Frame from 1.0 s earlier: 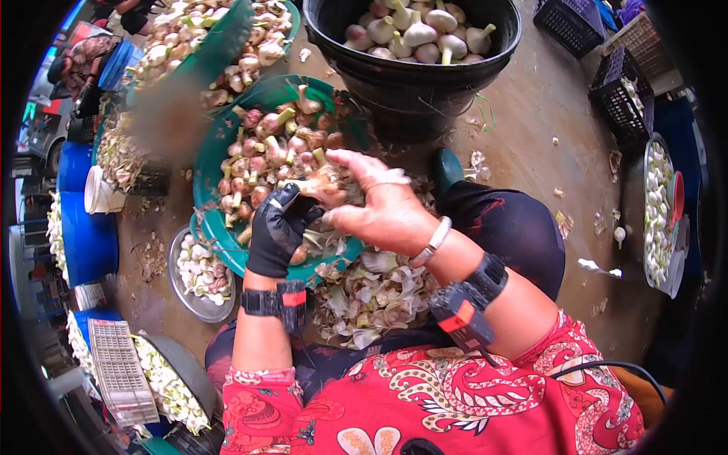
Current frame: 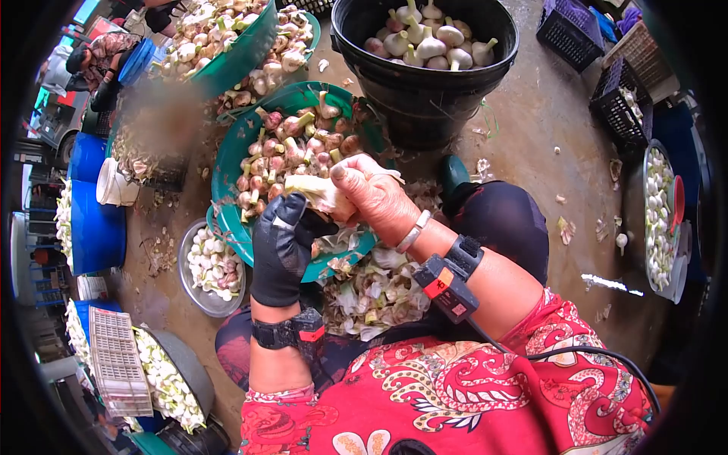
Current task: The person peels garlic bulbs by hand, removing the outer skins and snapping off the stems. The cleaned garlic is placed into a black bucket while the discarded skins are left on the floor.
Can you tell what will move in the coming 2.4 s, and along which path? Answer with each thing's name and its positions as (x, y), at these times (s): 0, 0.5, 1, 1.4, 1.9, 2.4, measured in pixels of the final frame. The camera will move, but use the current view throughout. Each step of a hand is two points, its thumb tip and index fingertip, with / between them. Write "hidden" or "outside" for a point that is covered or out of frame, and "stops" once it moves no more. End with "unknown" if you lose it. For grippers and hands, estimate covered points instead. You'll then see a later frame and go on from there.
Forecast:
garlic bulb with stem: (326, 196) (331, 233) (343, 197) (352, 199) (348, 214) (309, 200)
strip of papery garlic skin: hidden hidden hidden (299, 184) (337, 162) (374, 271)
left hand: (305, 206)/(314, 199) (308, 214)/(314, 201) (308, 214)/(322, 200) (301, 203)/(305, 185) (325, 220)/(321, 195) (281, 206)/(285, 194)
right hand: (331, 172)/(334, 175) (338, 210)/(331, 229) (334, 211)/(332, 191) (362, 192)/(330, 193) (345, 184)/(336, 186) (381, 248)/(377, 243)

